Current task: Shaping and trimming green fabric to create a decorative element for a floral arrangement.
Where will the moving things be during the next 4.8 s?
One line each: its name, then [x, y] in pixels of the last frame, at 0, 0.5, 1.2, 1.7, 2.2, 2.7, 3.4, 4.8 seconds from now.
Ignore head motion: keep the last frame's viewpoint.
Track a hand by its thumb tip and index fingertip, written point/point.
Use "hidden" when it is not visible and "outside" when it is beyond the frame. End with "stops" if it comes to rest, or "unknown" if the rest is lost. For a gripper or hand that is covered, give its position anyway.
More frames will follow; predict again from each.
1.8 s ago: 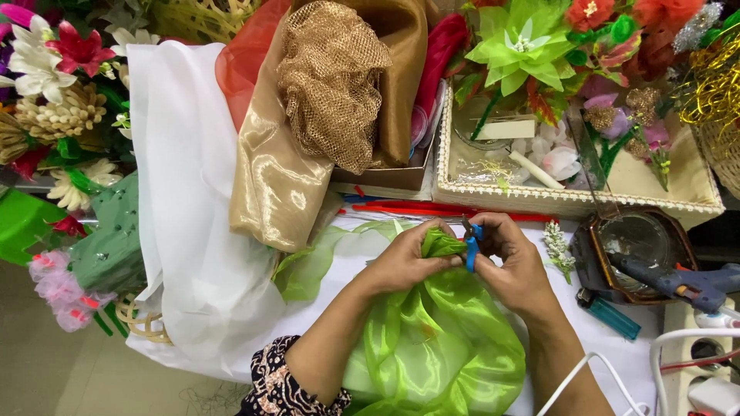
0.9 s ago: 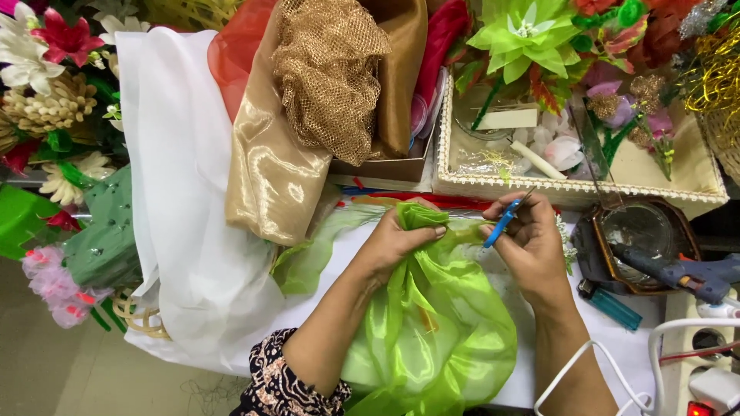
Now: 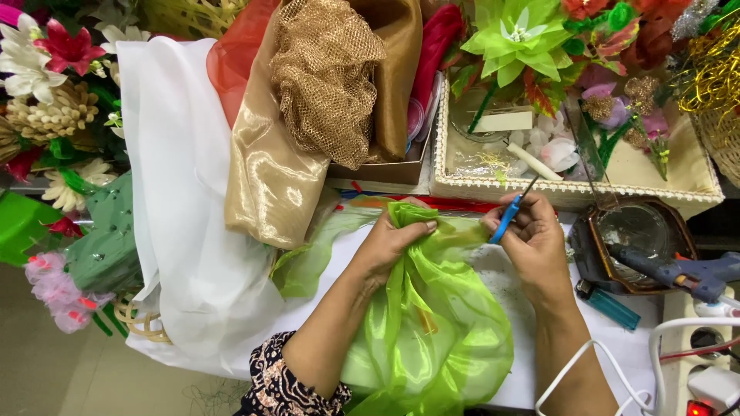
sheer lime-green fabric: [435, 314] [418, 303] [417, 303] [423, 306] [422, 304] [422, 303] [425, 306] [429, 306]
blue-handled scissors: [510, 215] [514, 213] [508, 213] [501, 216] [504, 214] [502, 217] [501, 220] [497, 224]
left hand: [436, 227]/[431, 214] [400, 204]/[397, 195] [400, 205]/[397, 196] [410, 207]/[406, 200] [406, 202]/[400, 193] [409, 204]/[402, 200] [418, 212]/[408, 202] [424, 222]/[419, 208]
right hand: [486, 222]/[504, 200] [516, 228]/[527, 191] [512, 234]/[517, 194] [506, 234]/[511, 192] [509, 228]/[507, 194] [511, 232]/[509, 198] [510, 242]/[505, 205] [512, 246]/[503, 208]

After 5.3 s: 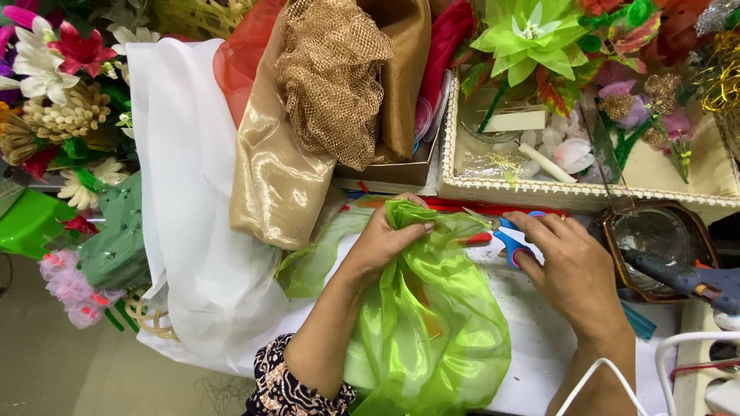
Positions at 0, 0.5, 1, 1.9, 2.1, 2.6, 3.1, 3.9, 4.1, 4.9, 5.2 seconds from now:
blue-handled scissors: [504, 230] [502, 231] [498, 232] [494, 231] [489, 233] [485, 233] [482, 230] [479, 232] stops
right hand: [518, 255]/[510, 216] [517, 252]/[507, 217] [513, 251]/[503, 219] [508, 250]/[499, 219] [503, 254]/[493, 215] [495, 253]/[487, 214] [497, 248]/[487, 215] [492, 251]/[480, 213] [492, 250]/[480, 213] [485, 247]/[480, 207] [483, 247]/[477, 208]

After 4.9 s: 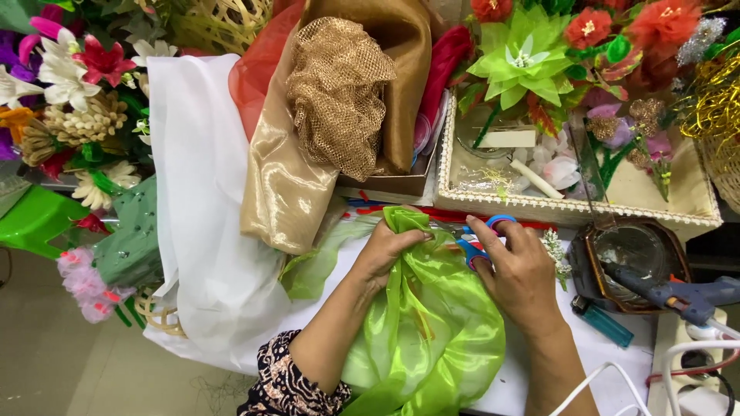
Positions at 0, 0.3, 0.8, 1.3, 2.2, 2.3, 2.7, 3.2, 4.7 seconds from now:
blue-handled scissors: [469, 237] [468, 237] [464, 233] [463, 236] [460, 236] [460, 236] [475, 235] [485, 235] [482, 235]
left hand: [430, 238]/[421, 216] [430, 235]/[422, 215] [426, 232]/[417, 211] [429, 233]/[419, 214] [436, 242]/[426, 219] [435, 241]/[426, 218] [434, 236]/[426, 209] [415, 216]/[413, 196] [421, 224]/[405, 201]
right hand: [476, 256]/[471, 220] [474, 256]/[469, 220] [474, 250]/[467, 219] [479, 245]/[466, 224] [474, 246]/[462, 222] [475, 246]/[463, 223] [487, 249]/[477, 221] [495, 248]/[485, 219] [489, 254]/[483, 218]

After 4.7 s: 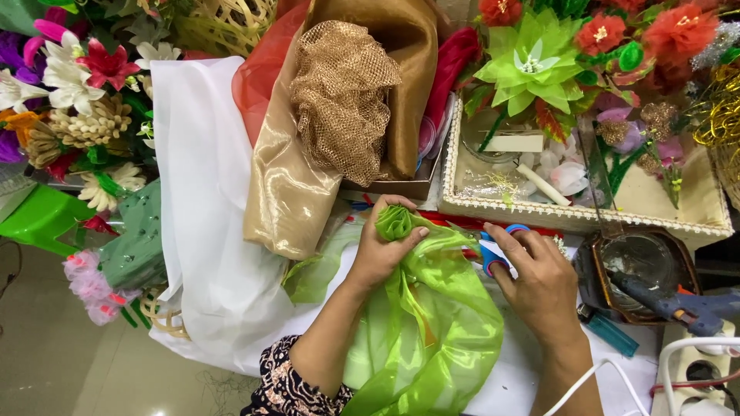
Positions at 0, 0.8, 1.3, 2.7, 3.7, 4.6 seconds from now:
left hand: [425, 231]/[409, 207] [429, 233]/[414, 211] [431, 236]/[417, 213] [429, 232]/[420, 210] [435, 238]/[423, 212] [440, 241]/[426, 216]

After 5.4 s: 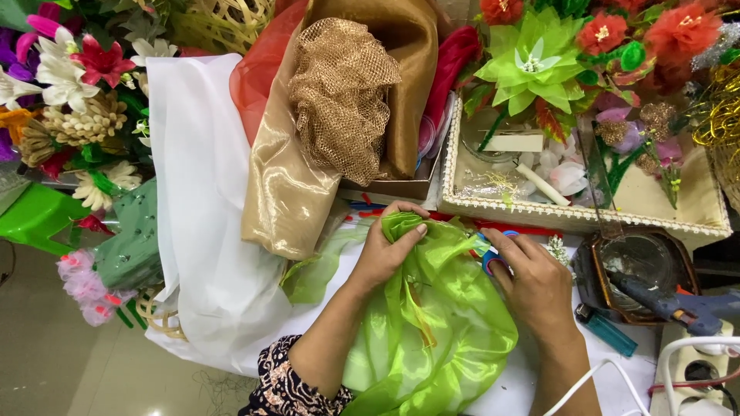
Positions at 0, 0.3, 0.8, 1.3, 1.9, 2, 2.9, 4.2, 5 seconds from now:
left hand: [425, 230]/[422, 214] [422, 225]/[422, 211] [432, 237]/[422, 215] [434, 239]/[423, 217] [435, 240]/[425, 217] [432, 239]/[424, 217] [433, 235]/[423, 218] [437, 242]/[428, 223] [433, 236]/[419, 217]

